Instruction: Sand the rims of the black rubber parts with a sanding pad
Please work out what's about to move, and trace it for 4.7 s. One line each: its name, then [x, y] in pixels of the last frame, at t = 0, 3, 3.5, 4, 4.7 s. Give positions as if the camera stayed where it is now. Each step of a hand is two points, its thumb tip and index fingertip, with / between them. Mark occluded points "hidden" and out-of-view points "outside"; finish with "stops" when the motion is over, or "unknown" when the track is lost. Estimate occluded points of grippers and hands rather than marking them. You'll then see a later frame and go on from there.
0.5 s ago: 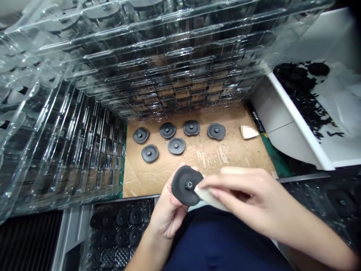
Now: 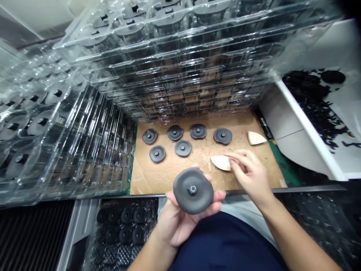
black rubber disc with center stud: hidden hidden hidden [231, 188] [183, 166]

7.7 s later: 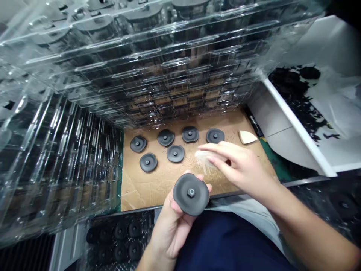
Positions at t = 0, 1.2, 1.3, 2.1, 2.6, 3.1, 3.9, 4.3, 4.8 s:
cream wedge-shaped sanding pad: [206, 157] [182, 209] [179, 189] [218, 154] [183, 172] [195, 201] [186, 208] [187, 189] [221, 173]
black rubber disc with center stud: [191, 193] [194, 201] [194, 202] [186, 183] [184, 185] [181, 185] [182, 190] [184, 197] [193, 205]
right hand: [209, 162]/[196, 156] [195, 207]/[172, 210] [201, 185]/[179, 193] [219, 157]/[215, 150] [191, 177]/[177, 165] [191, 197]/[178, 191] [190, 204]/[173, 197] [208, 182]/[187, 186] [222, 174]/[212, 169]

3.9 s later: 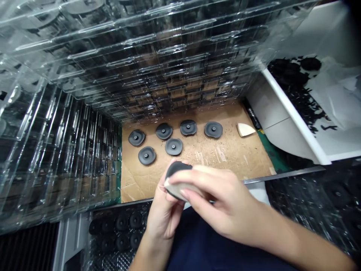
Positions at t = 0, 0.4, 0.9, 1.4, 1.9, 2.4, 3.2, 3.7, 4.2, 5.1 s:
cream wedge-shaped sanding pad: [182, 190] [182, 173] [218, 163] [192, 176] [230, 166] [200, 212] [202, 173] [212, 183] [183, 179] [215, 156]
black rubber disc with center stud: [179, 179] [182, 185] [190, 190] [199, 193] [195, 186] [192, 193] [193, 196] [203, 203] [194, 195] [206, 184]
left hand: [188, 183]/[180, 163] [182, 187]/[177, 162] [179, 197]/[190, 167] [192, 201]/[198, 173] [188, 194]/[189, 164] [198, 199]/[189, 170] [184, 200]/[193, 175] [205, 205]/[207, 176] [194, 187]/[194, 166] [213, 199]/[178, 163]
right hand: [187, 190]/[171, 183] [204, 169]/[184, 173] [219, 164]/[210, 160] [213, 174]/[191, 179] [224, 172]/[211, 161] [207, 212]/[186, 208] [211, 171]/[201, 169] [215, 181]/[192, 187] [207, 184]/[179, 186] [225, 170]/[216, 166]

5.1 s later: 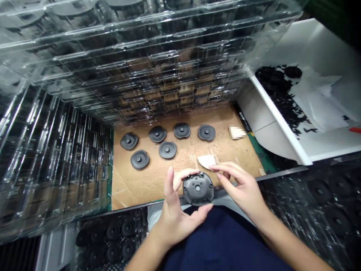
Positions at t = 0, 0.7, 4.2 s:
black rubber disc with center stud: [198, 189] [205, 230] hidden
left hand: [206, 204]/[170, 169] [217, 259]/[186, 172] [181, 175]/[183, 157]
right hand: [217, 174]/[209, 171] [213, 238]/[202, 226] [216, 168]/[214, 152]

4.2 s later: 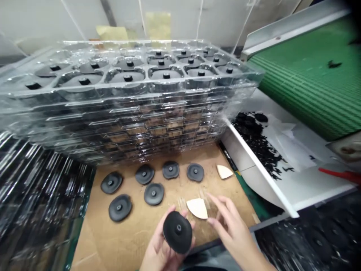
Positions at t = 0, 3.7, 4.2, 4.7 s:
cream wedge-shaped sanding pad: [198, 209] [200, 219] [198, 236] [196, 258]
black rubber disc with center stud: [178, 231] [171, 242] [167, 262] [172, 263]
left hand: [166, 241]/[170, 209] [162, 252]/[172, 223] outside/[171, 229] [171, 252]/[186, 236]
right hand: [207, 220]/[204, 197] [195, 227]/[186, 212] unknown

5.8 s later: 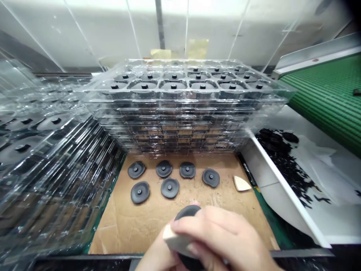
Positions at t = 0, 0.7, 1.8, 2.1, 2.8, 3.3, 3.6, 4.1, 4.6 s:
cream wedge-shaped sanding pad: [217, 231] [215, 248] [193, 217] [190, 236] [225, 229] [235, 224] [206, 211] [212, 230] [215, 212]
black rubber disc with center stud: [191, 233] [175, 214] [182, 237] [185, 239] [190, 242] [193, 250] [186, 254] [187, 233] [178, 223]
left hand: [188, 232]/[195, 205] [158, 220]/[178, 195] [178, 257]/[184, 216] unknown

